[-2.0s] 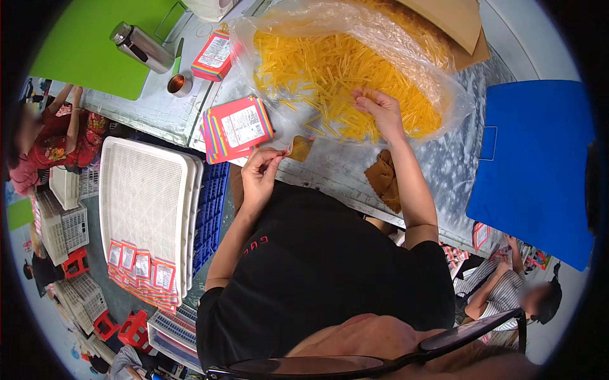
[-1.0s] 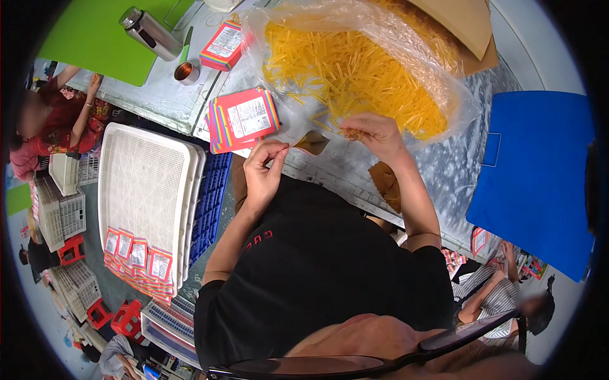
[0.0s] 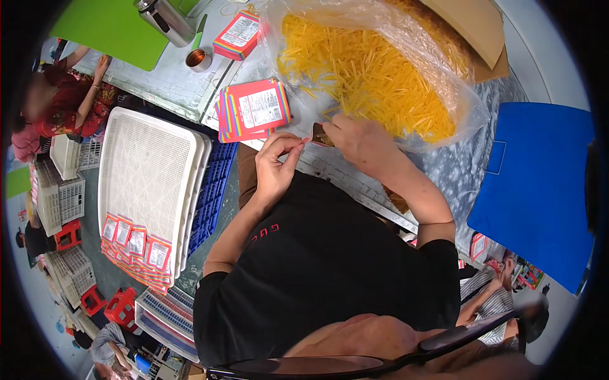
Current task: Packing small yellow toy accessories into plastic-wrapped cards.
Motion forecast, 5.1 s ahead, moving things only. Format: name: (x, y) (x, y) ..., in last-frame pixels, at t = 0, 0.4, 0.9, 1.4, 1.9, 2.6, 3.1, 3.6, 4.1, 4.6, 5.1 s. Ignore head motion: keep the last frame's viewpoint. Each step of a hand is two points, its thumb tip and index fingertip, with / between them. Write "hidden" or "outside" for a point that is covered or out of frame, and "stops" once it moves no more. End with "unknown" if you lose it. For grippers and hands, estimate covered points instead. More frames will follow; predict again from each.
red striped plastic pouch: (321, 135) (315, 131) (235, 124) (147, 243) (159, 255) stops
red striped plastic pouch: (260, 107) (260, 107) (260, 107) (260, 107) (260, 107) (256, 105) (265, 112) (283, 120) (302, 149) (313, 152) (310, 155)
bunch of yellow plastic sticks: (324, 137) (318, 132) (231, 118) hidden hidden hidden hidden hidden hidden hidden hidden
left hand: (301, 146)/(301, 143) (290, 142)/(291, 139) (217, 147)/(218, 143) (145, 254)/(145, 256) (220, 148)/(204, 135) (271, 129)/(264, 118) (258, 119)/(256, 115) (277, 133)/(271, 131) (310, 174)/(309, 133) (313, 168)/(317, 128) (316, 168)/(312, 121)
right hand: (340, 140)/(331, 130) (342, 133)/(335, 118) (355, 126)/(353, 119) (335, 122)/(333, 118) (340, 135)/(339, 128) (336, 141)/(335, 135) (325, 137)/(324, 130) (297, 137)/(299, 121) (302, 170)/(311, 163) (340, 143)/(342, 133) (373, 108)/(382, 100)

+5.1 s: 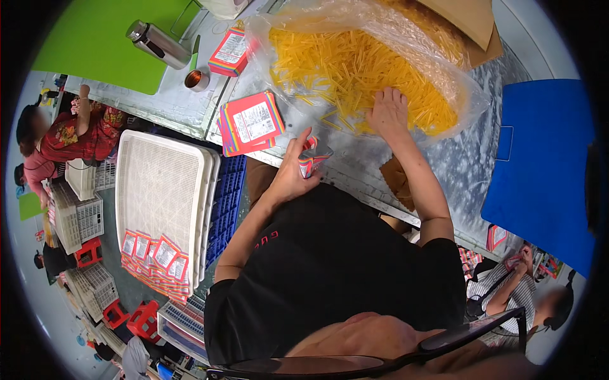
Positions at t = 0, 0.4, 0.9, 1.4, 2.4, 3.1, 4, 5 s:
red striped plastic pouch: (310, 161) (312, 160) (316, 154) (317, 152) (319, 146) (309, 138) (316, 172) (315, 161)
left hand: (318, 174)/(309, 128) (323, 178)/(306, 127) (321, 170)/(317, 129) (313, 170)/(328, 149) (312, 152)/(303, 152) (310, 148)/(301, 148) (317, 159)/(324, 153) (310, 151)/(312, 146)
right hand: (372, 108)/(379, 98) (374, 106)/(380, 98) (379, 92)/(383, 90) (377, 101)/(374, 95) (376, 113)/(380, 93) (332, 144)/(326, 132) (331, 175)/(330, 169) (382, 77)/(376, 67)

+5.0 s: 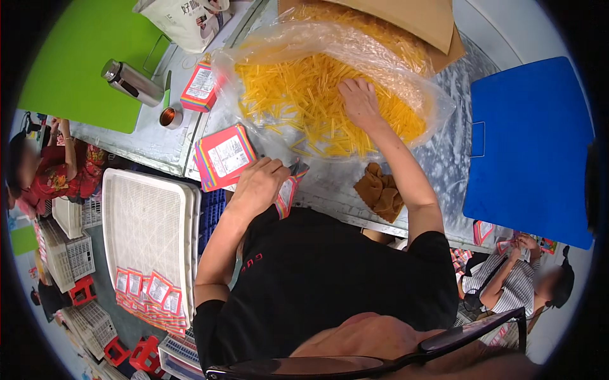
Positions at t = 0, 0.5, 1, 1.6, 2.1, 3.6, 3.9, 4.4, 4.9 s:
bunch of yellow plastic sticks: hidden (347, 92) (341, 108) (343, 133) (342, 136) (342, 141) stops
right hand: (347, 96)/(341, 87) (344, 93)/(342, 87) (337, 109)/(333, 101) (332, 134)/(328, 125) (330, 137)/(336, 129) (333, 140)/(336, 135) (332, 143)/(335, 133) (332, 148)/(346, 138) (331, 148)/(348, 139)

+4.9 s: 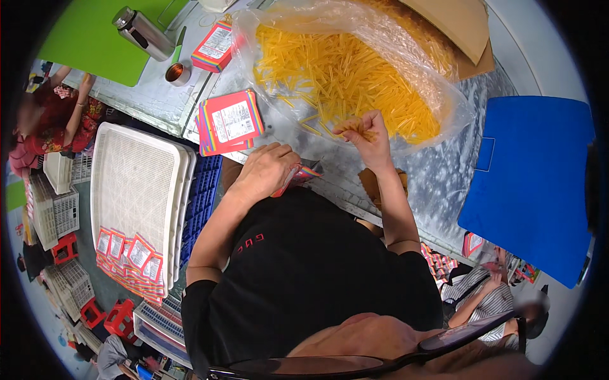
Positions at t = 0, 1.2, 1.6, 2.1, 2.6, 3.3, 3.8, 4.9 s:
red striped plastic pouch: (297, 176) (293, 174) (295, 173) (300, 167) (300, 144) (277, 141) (292, 149) (293, 150)
bunch of yellow plastic sticks: (354, 129) (341, 140) (315, 159) (312, 158) (303, 136) (274, 136) (293, 151) (297, 145)
left hand: (293, 166)/(294, 162) (289, 164)/(292, 159) (289, 167)/(295, 161) (293, 168)/(298, 161) (291, 153)/(295, 148) (277, 159)/(282, 153) (283, 167)/(290, 159) (282, 162)/(286, 155)
right hand: (344, 131)/(363, 125) (335, 144)/(333, 132) (321, 162)/(315, 154) (313, 164)/(312, 153) (313, 135)/(308, 121) (315, 130)/(313, 122) (300, 145)/(298, 139) (330, 113)/(321, 110)

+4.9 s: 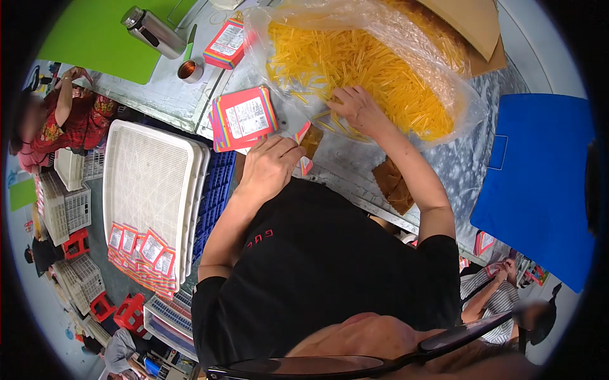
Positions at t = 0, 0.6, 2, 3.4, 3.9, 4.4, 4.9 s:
red striped plastic pouch: (307, 146) (308, 147) (311, 154) (146, 188) (153, 245) (164, 263) (164, 263)
bunch of yellow plastic sticks: hidden (347, 97) (338, 126) hidden hidden hidden hidden
left hand: (296, 158)/(300, 151) (295, 159)/(301, 151) (297, 165)/(299, 158) (153, 189)/(153, 183) (139, 256)/(137, 261) (266, 133)/(255, 115) (263, 133)/(257, 122)
right hand: (344, 109)/(334, 106) (345, 100)/(345, 97) (327, 132)/(326, 122) (280, 131)/(274, 126) (306, 136)/(303, 131) (316, 144)/(313, 138) (311, 143)/(310, 139)

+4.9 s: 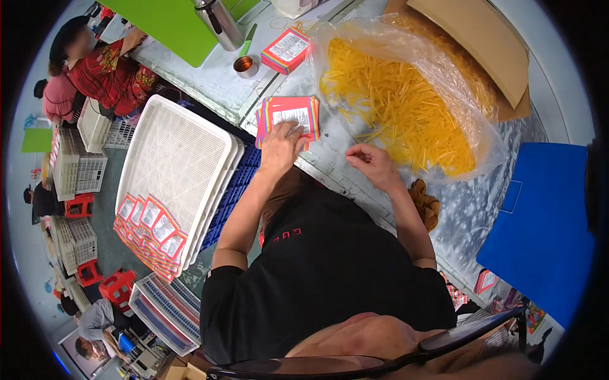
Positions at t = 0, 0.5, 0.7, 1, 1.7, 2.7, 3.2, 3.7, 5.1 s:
red striped plastic pouch: (290, 118) (295, 122) (302, 127) (309, 126) (335, 174) (340, 162) (341, 162) (343, 163) (343, 168)
bunch of yellow plastic sticks: hidden hidden hidden hidden hidden hidden (412, 111) (414, 116) (392, 151)
left hand: (305, 141)/(301, 129) (295, 130)/(293, 125) (293, 130)/(289, 126) (305, 144)/(302, 140) (331, 190)/(347, 149) (342, 181)/(345, 144) (342, 179)/(345, 144) (343, 179)/(346, 146) (344, 182)/(347, 149)
right hand: (349, 159)/(348, 155) (344, 155)/(343, 152) (342, 150)/(342, 143) (324, 152)/(324, 138) (336, 195)/(342, 182) (403, 121)/(405, 110) (411, 106)/(411, 106) (410, 117)/(408, 107) (390, 151)/(384, 141)

